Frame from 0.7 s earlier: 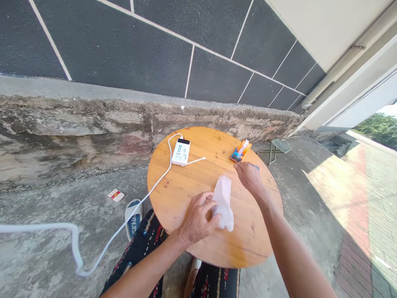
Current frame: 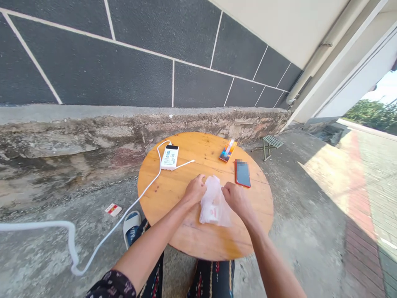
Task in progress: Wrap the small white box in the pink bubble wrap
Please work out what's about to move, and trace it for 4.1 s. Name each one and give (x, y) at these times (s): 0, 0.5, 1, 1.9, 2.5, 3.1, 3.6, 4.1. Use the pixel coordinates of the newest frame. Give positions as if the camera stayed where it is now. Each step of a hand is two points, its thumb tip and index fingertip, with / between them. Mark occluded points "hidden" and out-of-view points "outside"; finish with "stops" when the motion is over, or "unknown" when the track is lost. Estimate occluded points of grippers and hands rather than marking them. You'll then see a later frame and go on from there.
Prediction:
pink bubble wrap sheet: (214, 203) (218, 199) (215, 199) (208, 213) (210, 210) (207, 208) stops
small white box: (212, 213) (212, 213) (212, 213) (210, 207) (251, 214) stops
left hand: (204, 187)/(205, 177) (211, 186)/(204, 186) (196, 189)/(196, 194) (191, 220)/(192, 219) (194, 216)/(194, 213) (191, 214)/(192, 211) (191, 212)/(195, 206) (187, 215)/(192, 203)
right hand: (227, 188)/(226, 195) (239, 192)/(234, 201) (233, 212)/(228, 211) (216, 218)/(214, 199) (256, 222)/(257, 207) (226, 232)/(221, 224) (227, 227)/(221, 217) (225, 229)/(224, 217)

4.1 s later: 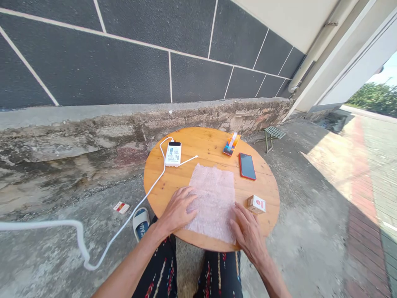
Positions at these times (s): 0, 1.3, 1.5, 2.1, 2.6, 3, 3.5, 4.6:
left hand: (195, 210)/(199, 198) (188, 212)/(192, 204) (187, 212)/(192, 203) (205, 218)/(210, 207) (210, 188)/(215, 186) (202, 170)/(202, 172) (199, 170)/(201, 167) (200, 217)/(206, 210)
right hand: (233, 221)/(231, 209) (238, 228)/(231, 217) (238, 229)/(231, 219) (213, 199)/(209, 194) (219, 177)/(217, 175) (228, 177)/(227, 177) (231, 174)/(228, 173) (236, 221)/(231, 220)

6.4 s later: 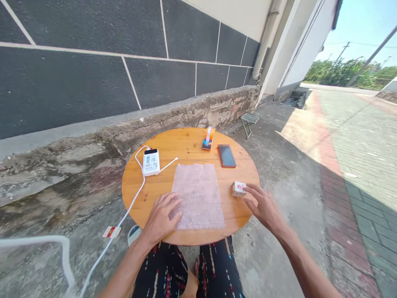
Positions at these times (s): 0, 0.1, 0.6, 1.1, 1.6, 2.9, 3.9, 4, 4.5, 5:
pink bubble wrap sheet: (197, 195) (197, 195) (197, 195) (197, 195) (197, 195) (194, 191) (196, 179) (197, 180) (196, 178) (193, 181)
small white box: (239, 190) (239, 190) (212, 187) (192, 191) (193, 191) (192, 193) (195, 189) stops
left hand: (178, 211)/(183, 202) (177, 211)/(181, 202) (176, 212)/(180, 204) (176, 213)/(180, 204) (176, 214)/(180, 205) (189, 221)/(195, 212) (191, 185)/(193, 186) (191, 185)/(193, 184) (192, 184)/(194, 182) (169, 196)/(166, 194)
right hand: (247, 199)/(242, 190) (244, 195)/(240, 182) (217, 191)/(211, 178) (199, 195)/(191, 183) (199, 195)/(191, 183) (206, 215)/(203, 218) (206, 193)/(199, 190) (202, 194)/(196, 190) (200, 194)/(194, 191) (199, 190)/(198, 194)

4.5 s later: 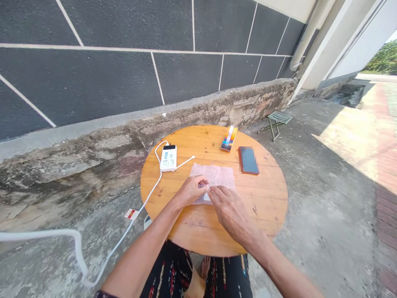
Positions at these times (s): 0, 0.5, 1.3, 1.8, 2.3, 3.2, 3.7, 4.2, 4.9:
pink bubble wrap sheet: (212, 182) (209, 185) (216, 185) (222, 182) (223, 181) (221, 188) (220, 186) (218, 184) (211, 182)
small white box: (207, 195) (208, 196) (208, 195) hidden hidden (215, 198) (214, 200) (216, 200) (209, 199)
left hand: (207, 189)/(210, 187) (183, 198)/(181, 194) (205, 189)/(200, 192) (208, 195)/(208, 196) (211, 200)/(216, 202) (208, 202)/(211, 205) (207, 203)/(211, 205) (207, 202)/(211, 205) (209, 200)/(213, 201)
right hand: (216, 202)/(209, 197) (214, 198)/(213, 201) (215, 199)/(213, 200) (216, 198)/(214, 199) (216, 198)/(214, 194) (242, 207)/(246, 202) (226, 196)/(233, 190) (225, 196)/(230, 181) (216, 194)/(217, 182)

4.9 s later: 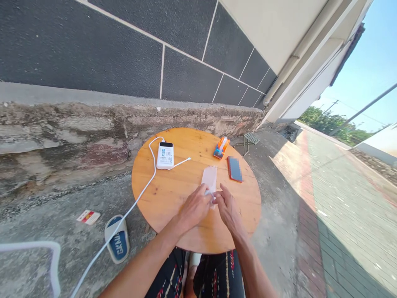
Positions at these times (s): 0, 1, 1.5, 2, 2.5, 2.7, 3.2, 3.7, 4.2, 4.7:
pink bubble wrap sheet: (210, 184) (211, 186) (210, 186) (211, 187) (213, 185) (212, 184) (211, 185) (209, 185) (208, 196) (208, 199)
small white box: (211, 199) (211, 197) (213, 195) (213, 195) (212, 195) (211, 196) (210, 197) (208, 198) (208, 206) (208, 210)
left hand: (212, 200)/(214, 201) (207, 197)/(212, 189) (208, 195)/(210, 193) (209, 195)/(217, 180) (210, 195)/(212, 195) (210, 194)/(213, 194) (198, 207)/(208, 192) (203, 205)/(209, 195) (200, 206)/(203, 194) (206, 193)/(203, 198)
right hand: (218, 195)/(217, 184) (224, 186)/(218, 181) (219, 169)/(215, 167) (212, 168)/(209, 169) (221, 192)/(216, 187) (216, 203)/(211, 194) (215, 202)/(210, 199) (214, 204)/(210, 200) (216, 212)/(210, 207) (215, 218)/(210, 214)

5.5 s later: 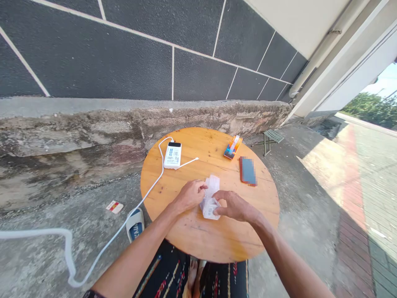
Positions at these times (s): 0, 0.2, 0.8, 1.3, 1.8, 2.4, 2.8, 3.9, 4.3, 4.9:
small white box: (210, 209) (211, 210) (209, 204) (208, 205) (209, 202) (211, 191) (211, 194) (212, 191) (212, 193) (209, 203)
left hand: (202, 190)/(207, 189) (199, 195)/(209, 191) (207, 206)/(212, 196) (204, 189)/(202, 195) (203, 190)/(203, 192) (206, 194)/(206, 182) (208, 189)/(211, 182) (208, 180)/(209, 188) (208, 181)/(208, 189) (204, 208)/(210, 205)
right hand: (217, 212)/(212, 203) (217, 211)/(212, 203) (214, 210)/(208, 200) (211, 211)/(210, 204) (210, 211)/(213, 204) (209, 198)/(209, 193) (210, 199)/(209, 193) (211, 191)/(211, 186) (214, 201)/(213, 188) (224, 194)/(220, 195)

